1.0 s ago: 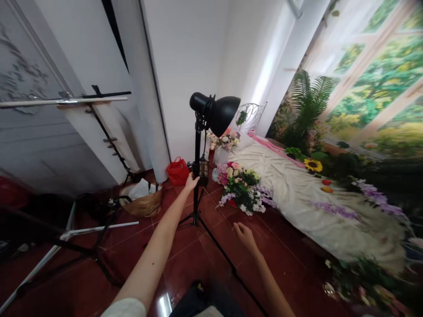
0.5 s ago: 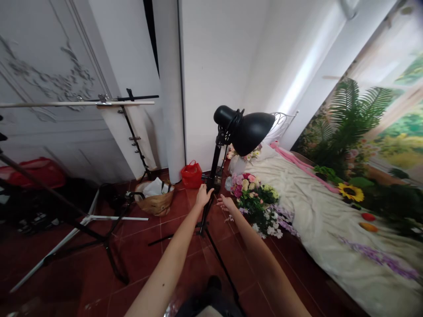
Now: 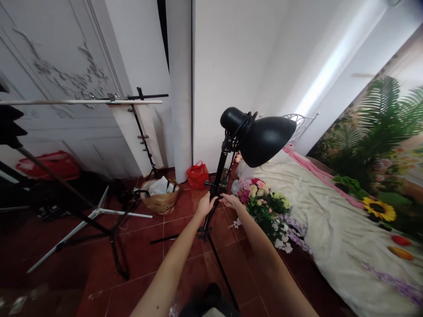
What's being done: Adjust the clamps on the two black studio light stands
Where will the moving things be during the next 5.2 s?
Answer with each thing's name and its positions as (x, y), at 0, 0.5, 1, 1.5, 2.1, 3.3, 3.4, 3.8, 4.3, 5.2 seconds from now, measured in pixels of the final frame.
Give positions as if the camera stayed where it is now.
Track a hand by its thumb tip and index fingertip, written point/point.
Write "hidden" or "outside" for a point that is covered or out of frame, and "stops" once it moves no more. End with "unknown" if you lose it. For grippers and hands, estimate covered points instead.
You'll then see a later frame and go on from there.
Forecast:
black light stand with dome lamp: (217, 182) (217, 181) (216, 182) (217, 181) (218, 180) (222, 159) stops
right hand: (220, 192)/(220, 197) (221, 200)/(220, 196) (222, 200)/(219, 198) (230, 221)/(228, 215) (209, 192)/(216, 185) (222, 179)/(222, 172) (222, 186)/(221, 182) (224, 196)/(221, 196) (226, 201)/(223, 195) (222, 194)/(222, 201)

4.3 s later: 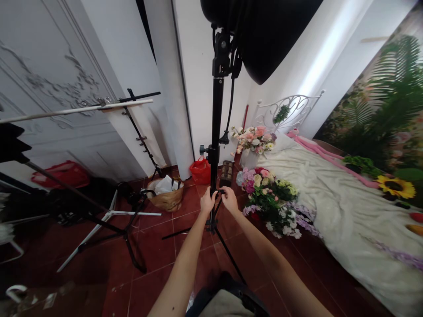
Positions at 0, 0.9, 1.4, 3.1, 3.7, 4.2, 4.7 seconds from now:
black light stand with dome lamp: (214, 151) (214, 153) (213, 153) (210, 154) (222, 167) hidden hidden
left hand: (216, 192)/(213, 188) (217, 193)/(213, 188) (216, 192)/(212, 188) (216, 193)/(209, 187) (220, 192)/(211, 186) (254, 242)/(242, 235) unknown

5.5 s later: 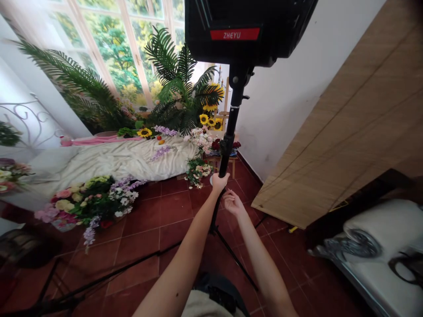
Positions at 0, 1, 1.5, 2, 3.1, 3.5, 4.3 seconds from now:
black light stand with ZHEYU LED light: (227, 145) (226, 146) (226, 147) (227, 147) (222, 173) stops
left hand: (228, 173)/(226, 179) (228, 174)/(225, 180) (229, 174)/(224, 180) (229, 176)/(225, 181) (225, 190)/(222, 184) (226, 188)/(224, 184) (227, 184)/(225, 185)
right hand: (228, 192)/(231, 192) (228, 193)/(221, 200) (226, 193)/(226, 192) (217, 153)/(227, 147) (217, 178)/(220, 172) (216, 182)/(221, 176) (228, 194)/(231, 193)

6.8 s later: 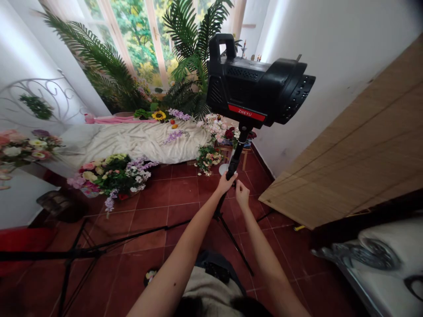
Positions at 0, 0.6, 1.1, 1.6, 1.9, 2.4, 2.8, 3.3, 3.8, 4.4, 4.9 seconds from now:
black light stand with dome lamp: (76, 254) (76, 254) (76, 254) hidden outside outside outside outside outside outside outside

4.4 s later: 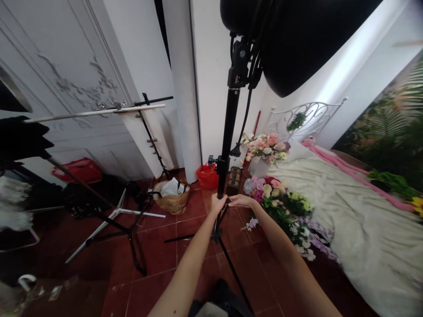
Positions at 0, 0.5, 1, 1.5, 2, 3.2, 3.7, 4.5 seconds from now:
black light stand with dome lamp: (223, 164) (223, 164) (224, 164) (224, 164) (224, 164) (223, 177) (222, 173) (222, 189)
right hand: (230, 206)/(226, 202) (229, 205)/(227, 199) (230, 202)/(227, 198) (229, 203)/(224, 195) (229, 204)/(228, 200) (214, 183)/(220, 181) (214, 177)/(220, 175) (228, 202)/(228, 198)

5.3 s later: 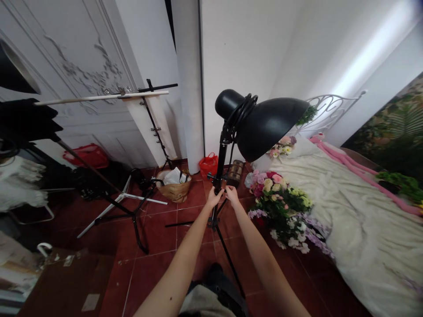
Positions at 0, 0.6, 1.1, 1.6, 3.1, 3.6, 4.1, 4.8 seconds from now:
black light stand with dome lamp: (218, 177) (218, 177) (218, 177) (217, 179) (215, 183) (228, 199) (249, 269) (249, 269)

